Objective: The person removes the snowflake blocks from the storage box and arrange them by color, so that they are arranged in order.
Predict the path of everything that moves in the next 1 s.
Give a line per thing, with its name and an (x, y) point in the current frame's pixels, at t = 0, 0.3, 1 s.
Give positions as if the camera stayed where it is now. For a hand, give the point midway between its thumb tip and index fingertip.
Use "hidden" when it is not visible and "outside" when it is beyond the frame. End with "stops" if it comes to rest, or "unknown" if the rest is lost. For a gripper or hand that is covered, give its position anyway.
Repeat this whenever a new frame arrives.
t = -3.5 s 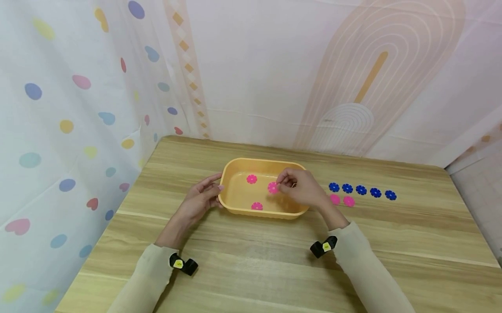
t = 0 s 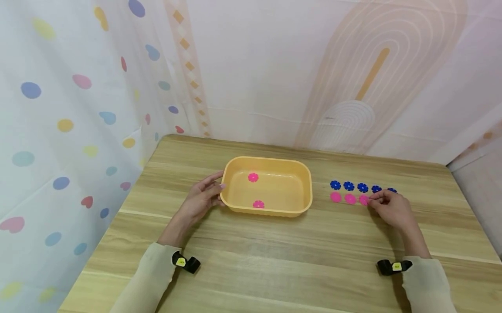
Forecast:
right hand: (356, 200) (356, 199) (334, 185)

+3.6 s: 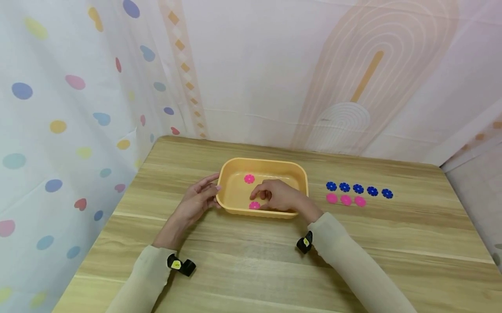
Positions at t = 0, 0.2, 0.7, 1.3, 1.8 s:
pink snowflake block: (254, 206) (254, 204) (253, 205) (253, 203) (255, 193)
right hand: (244, 205) (244, 205) (246, 204) (247, 200) (247, 191)

